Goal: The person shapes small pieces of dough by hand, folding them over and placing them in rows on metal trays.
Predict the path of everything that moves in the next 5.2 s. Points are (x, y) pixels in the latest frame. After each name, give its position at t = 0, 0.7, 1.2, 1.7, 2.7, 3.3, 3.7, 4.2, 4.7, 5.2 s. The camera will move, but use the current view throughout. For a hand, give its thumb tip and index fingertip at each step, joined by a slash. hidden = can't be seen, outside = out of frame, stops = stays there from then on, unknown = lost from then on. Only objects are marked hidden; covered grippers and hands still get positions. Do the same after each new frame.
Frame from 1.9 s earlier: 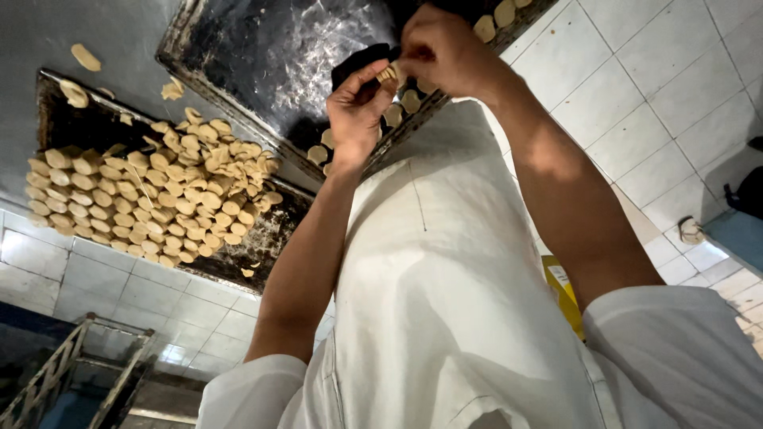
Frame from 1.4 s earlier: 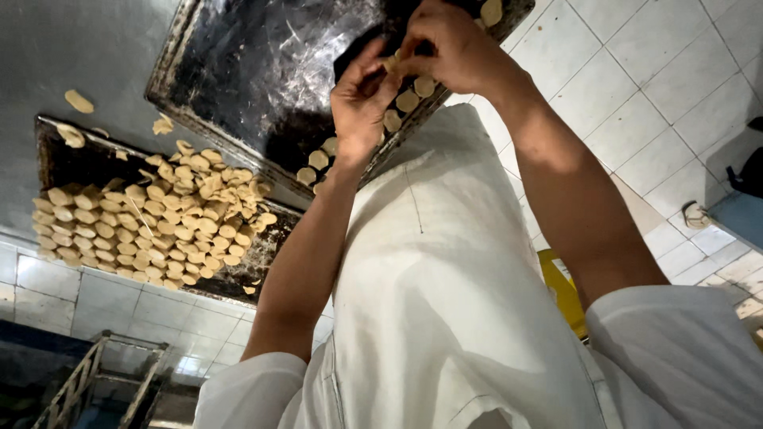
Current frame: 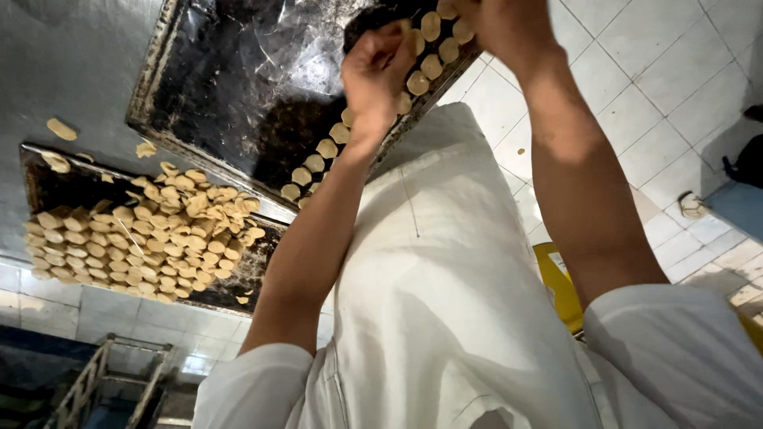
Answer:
stack of dough slices: hidden hidden hidden (211, 226) (317, 121) (329, 113) (330, 105) (336, 102) (337, 101) (341, 91)
round dough slice: hidden hidden hidden hidden (215, 184) (246, 187) stops
round dough slice: hidden hidden hidden hidden hidden hidden (363, 77) (349, 91) hidden hidden
left hand: (410, 40)/(407, 48) (409, 16)/(408, 9) (401, 67)/(396, 46) (231, 224)/(186, 240) (332, 125)/(315, 106) (340, 117)/(330, 99) (342, 109)/(331, 90) (347, 108)/(335, 89) (343, 105)/(332, 85) (348, 99)/(336, 79)

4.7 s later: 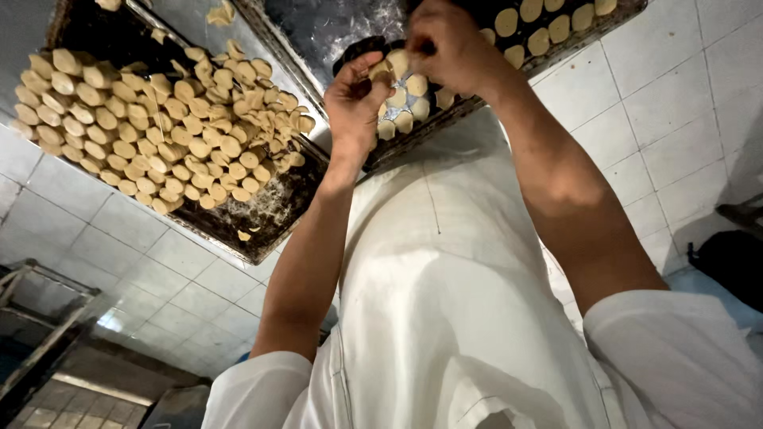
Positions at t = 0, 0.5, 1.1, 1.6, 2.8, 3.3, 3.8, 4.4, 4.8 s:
stack of dough slices: (380, 72) (386, 62) (390, 59) (399, 53) (427, 42) (424, 46) (427, 49) (354, 84) (333, 87)
left hand: (386, 78)/(379, 55) (392, 72)/(383, 48) (395, 70)/(388, 47) (406, 63)/(401, 39) (434, 58)/(431, 27) (433, 56)/(430, 31) (432, 61)/(429, 32) (360, 96)/(348, 93) (340, 98)/(336, 99)
right hand: (409, 60)/(417, 50) (406, 59)/(424, 46) (407, 63)/(423, 46) (428, 37)/(441, 39) (446, 47)/(456, 38) (460, 37)/(463, 36) unknown

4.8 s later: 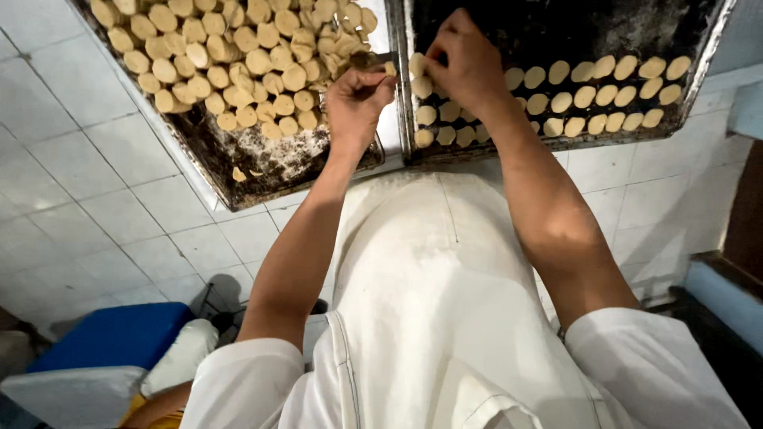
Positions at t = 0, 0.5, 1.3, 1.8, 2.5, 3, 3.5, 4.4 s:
stack of dough slices: (389, 69) (395, 67) (419, 55) hidden hidden hidden hidden hidden
stack of dough slices: hidden hidden hidden (245, 141) (366, 81) (420, 67) (436, 64) (463, 52)
round dough slice: (417, 64) (394, 93) stops
round dough slice: hidden (429, 63) (410, 75) (399, 83) stops
round dough slice: hidden hidden (427, 59) (419, 80) stops
left hand: (391, 83)/(386, 82) (407, 77)/(404, 81) (420, 74)/(422, 68) (264, 143)/(234, 120) (377, 94)/(365, 67) (431, 76)/(428, 54) (443, 74)/(443, 50) (468, 64)/(470, 38)
right hand: (414, 64)/(429, 62) (429, 58)/(440, 57) (444, 53)/(460, 52) (502, 53)/(513, 54) (488, 61)/(495, 51) (459, 64)/(469, 63) (461, 65)/(478, 62) (497, 52)/(507, 50)

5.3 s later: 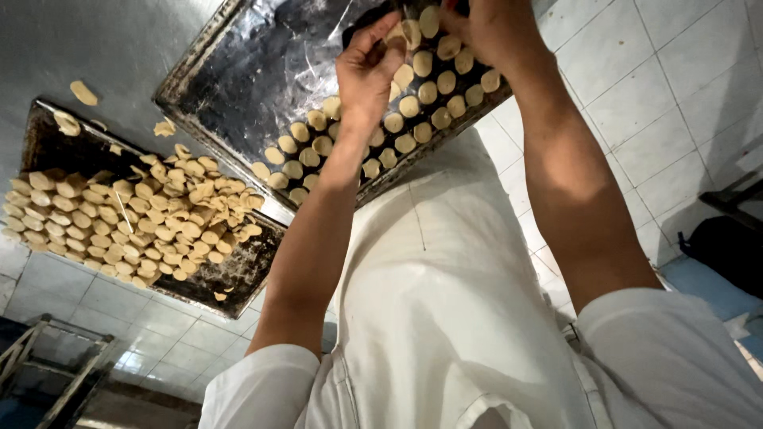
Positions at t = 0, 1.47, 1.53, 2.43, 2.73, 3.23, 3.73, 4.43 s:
stack of dough slices: (395, 35) (381, 27) (379, 28) (397, 47) (391, 48) (352, 80) (289, 124) (287, 111)
round dough slice: hidden hidden hidden (402, 45) (422, 33) outside (394, 15) (394, 15)
left hand: (402, 47)/(396, 18) (391, 34)/(387, 8) (386, 43)/(382, 13) (404, 56)/(400, 31) (402, 54)/(395, 30) (355, 94)/(344, 75) (298, 131)/(293, 133) (290, 120)/(289, 126)

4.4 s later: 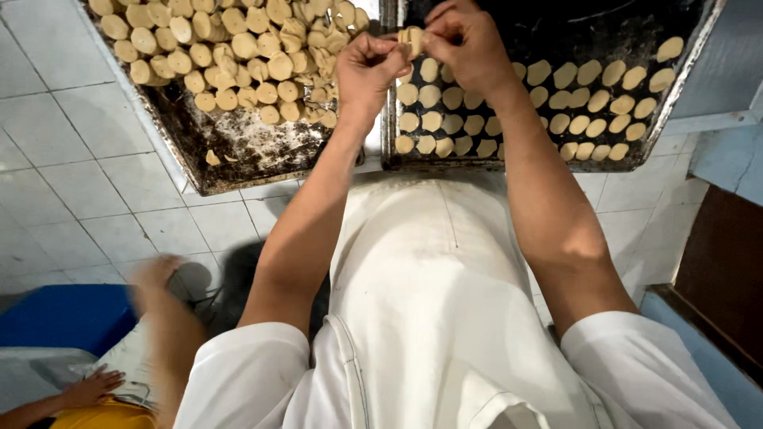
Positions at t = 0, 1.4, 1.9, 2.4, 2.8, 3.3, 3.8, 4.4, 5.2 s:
stack of dough slices: hidden hidden hidden (287, 82) (436, 37) (446, 31) (463, 38) (489, 38) (515, 32)
left hand: (402, 48)/(396, 53) (450, 47)/(444, 7) (276, 113)/(234, 80) (298, 92)/(286, 73) (451, 50)/(445, 23) (451, 47)/(450, 22) (471, 50)/(472, 27) (488, 56)/(494, 28) (517, 49)/(522, 21)
right hand: (425, 39)/(431, 42) (503, 34)/(513, 31) (536, 26)/(545, 27) (562, 17)/(569, 13) (457, 46)/(461, 45) (466, 43)/(481, 38) (480, 44)/(488, 39) (505, 48)/(516, 46) (533, 42)/(546, 39)

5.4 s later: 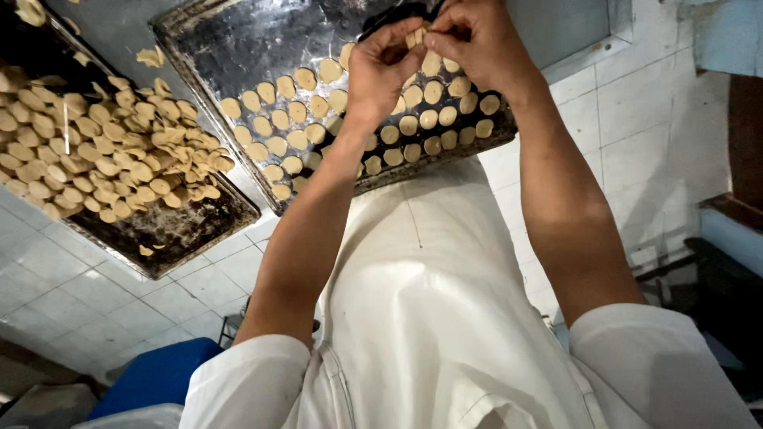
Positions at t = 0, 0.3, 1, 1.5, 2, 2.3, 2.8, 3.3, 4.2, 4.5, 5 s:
stack of dough slices: (416, 37) (421, 36) (285, 65) (292, 54) (301, 50) (300, 50) (301, 53) (283, 63) (310, 46) (319, 36) (319, 34)
round dough slice: hidden hidden hidden hidden hidden hidden hidden hidden (323, 40) (346, 33) hidden
left hand: (423, 50)/(420, 22) (425, 51)/(422, 23) (295, 78)/(281, 57) (297, 59)/(286, 56) (302, 61)/(303, 52) (298, 58)/(302, 54) (293, 61)/(301, 56) (284, 67)/(259, 36) (308, 60)/(305, 60) (324, 53)/(323, 52) (319, 51)/(325, 48)
right hand: (429, 35)/(435, 32) (434, 34)/(445, 28) (304, 39)/(319, 33) (311, 51)/(322, 52) (305, 58)/(309, 55) (306, 56)/(311, 52) (309, 54)/(314, 54) outside/(333, 11) (327, 42)/(342, 35) (343, 28)/(356, 26) (325, 43)/(339, 39)

